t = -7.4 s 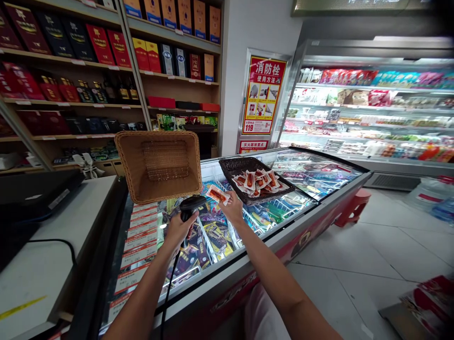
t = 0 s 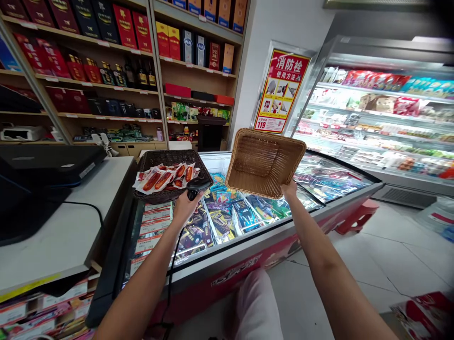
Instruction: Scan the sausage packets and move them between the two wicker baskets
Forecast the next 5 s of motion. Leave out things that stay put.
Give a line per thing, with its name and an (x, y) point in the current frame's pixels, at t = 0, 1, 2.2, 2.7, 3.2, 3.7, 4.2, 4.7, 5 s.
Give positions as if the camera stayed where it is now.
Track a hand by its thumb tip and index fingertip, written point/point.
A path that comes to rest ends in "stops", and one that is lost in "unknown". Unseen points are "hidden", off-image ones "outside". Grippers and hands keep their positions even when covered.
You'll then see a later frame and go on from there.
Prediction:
black handheld barcode scanner: (194, 190) hidden (193, 191) (194, 185) (176, 190) (146, 176) (175, 183) (182, 186) (182, 185)
red and white sausage packet: hidden (217, 166) (227, 176) (247, 178) stops
right hand: (281, 184)/(283, 180) (223, 171)/(220, 176) (238, 175)/(234, 182) (247, 180)/(247, 179) (228, 172)/(232, 166) (183, 165)/(182, 167) (227, 173)/(226, 182) (221, 176)/(218, 181) (220, 176)/(217, 181)

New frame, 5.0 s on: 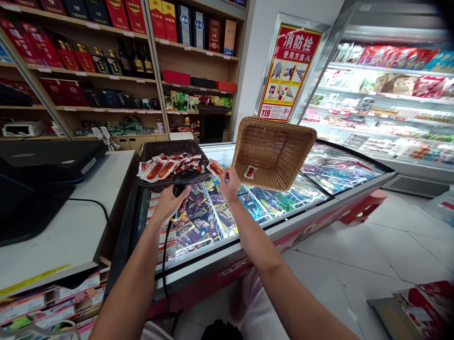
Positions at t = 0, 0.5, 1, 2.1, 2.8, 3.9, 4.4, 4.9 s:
black handheld barcode scanner: (185, 180) (185, 180) (181, 180) (128, 174) (201, 186) (154, 171) (111, 180) (126, 175)
red and white sausage packet: (216, 168) (215, 169) (238, 166) (268, 175) stops
red and white sausage packet: hidden hidden hidden hidden (224, 177) (256, 175) stops
left hand: (193, 191)/(183, 197) (194, 190)/(184, 200) (192, 187)/(183, 195) (142, 173)/(141, 183) (208, 198)/(198, 203) (168, 175)/(163, 183) (122, 177)/(126, 186) (141, 173)/(141, 182)
right hand: (224, 170)/(221, 175) (225, 170)/(222, 175) (250, 167)/(241, 169) (174, 168)/(172, 170) (230, 172)/(228, 176) unknown

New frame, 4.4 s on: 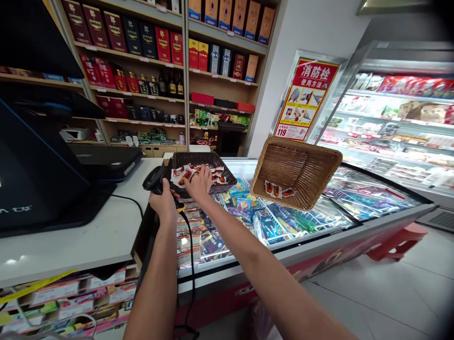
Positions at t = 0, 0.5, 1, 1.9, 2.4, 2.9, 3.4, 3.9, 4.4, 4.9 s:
black handheld barcode scanner: (156, 179) (169, 176) (226, 190) (232, 195) (219, 188) (213, 185) (207, 181) (225, 190) (224, 189) (213, 183)
red and white sausage packet: hidden (203, 165) (252, 187) (249, 190) (276, 185) (276, 186) (276, 186) (276, 186) (276, 186) hidden
left hand: (166, 177)/(166, 186) (181, 176)/(178, 184) (234, 199)/(223, 206) (239, 204)/(228, 210) (227, 193)/(218, 202) unknown
right hand: (185, 177)/(191, 176) (206, 173)/(208, 167) (253, 189)/(255, 186) (252, 191)/(254, 188) (275, 187)/(281, 185) (204, 170)/(207, 175) (249, 182)/(245, 185) (253, 185)/(251, 188) (253, 185)/(252, 188) unknown

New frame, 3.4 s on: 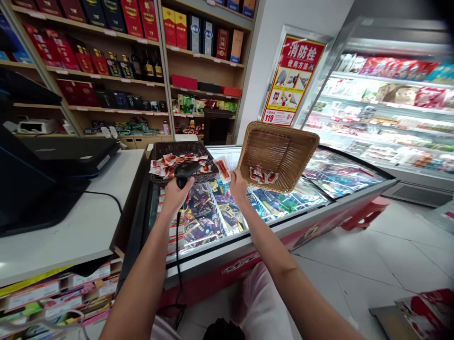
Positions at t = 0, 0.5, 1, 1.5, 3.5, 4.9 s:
black handheld barcode scanner: (185, 172) (205, 180) (204, 179) (192, 173) hidden (135, 174)
red and white sausage packet: hidden hidden hidden hidden (230, 170) (258, 175)
left hand: (194, 179)/(188, 186) (212, 188)/(201, 197) (211, 189)/(200, 199) (202, 180)/(193, 187) unknown

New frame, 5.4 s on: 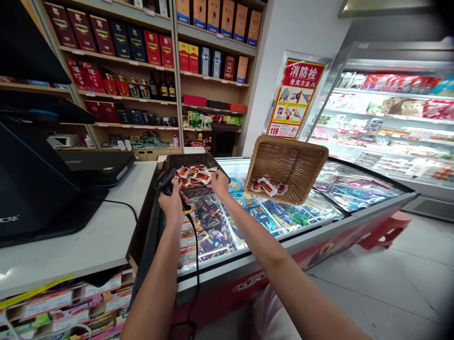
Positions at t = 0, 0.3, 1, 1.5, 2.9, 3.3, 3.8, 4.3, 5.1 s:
black handheld barcode scanner: (165, 181) (195, 180) (213, 187) (215, 188) (151, 185) (167, 182) (205, 185) (208, 184) (210, 186)
red and white sausage packet: (204, 177) (235, 182) (237, 178) (238, 178) hidden hidden hidden hidden hidden
red and white sausage packet: hidden hidden hidden hidden hidden (208, 176) (236, 174) stops
left hand: (178, 179)/(176, 187) (207, 184)/(199, 194) (222, 196)/(213, 203) (225, 198)/(214, 206) (165, 185)/(169, 193) (180, 181)/(180, 191) (216, 191)/(207, 198) (216, 190)/(208, 197) (219, 194)/(210, 201)
right hand: (213, 173)/(210, 178) (248, 182)/(244, 185) (251, 182)/(244, 183) (251, 182)/(245, 184) (178, 173)/(178, 174) (215, 179)/(206, 178) (241, 185)/(235, 183) stops

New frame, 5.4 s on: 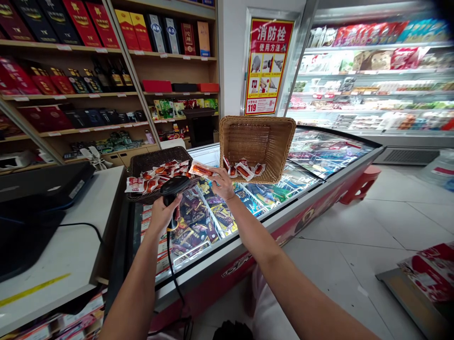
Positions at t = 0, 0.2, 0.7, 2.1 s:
black handheld barcode scanner: (174, 189) (173, 188) (175, 189) (108, 199)
left hand: (185, 198)/(178, 205) (185, 197)/(177, 202) (186, 199)/(177, 208) (124, 193)/(127, 202)
right hand: (211, 178)/(207, 181) (211, 178)/(207, 182) (216, 175)/(211, 177) (179, 170)/(179, 172)

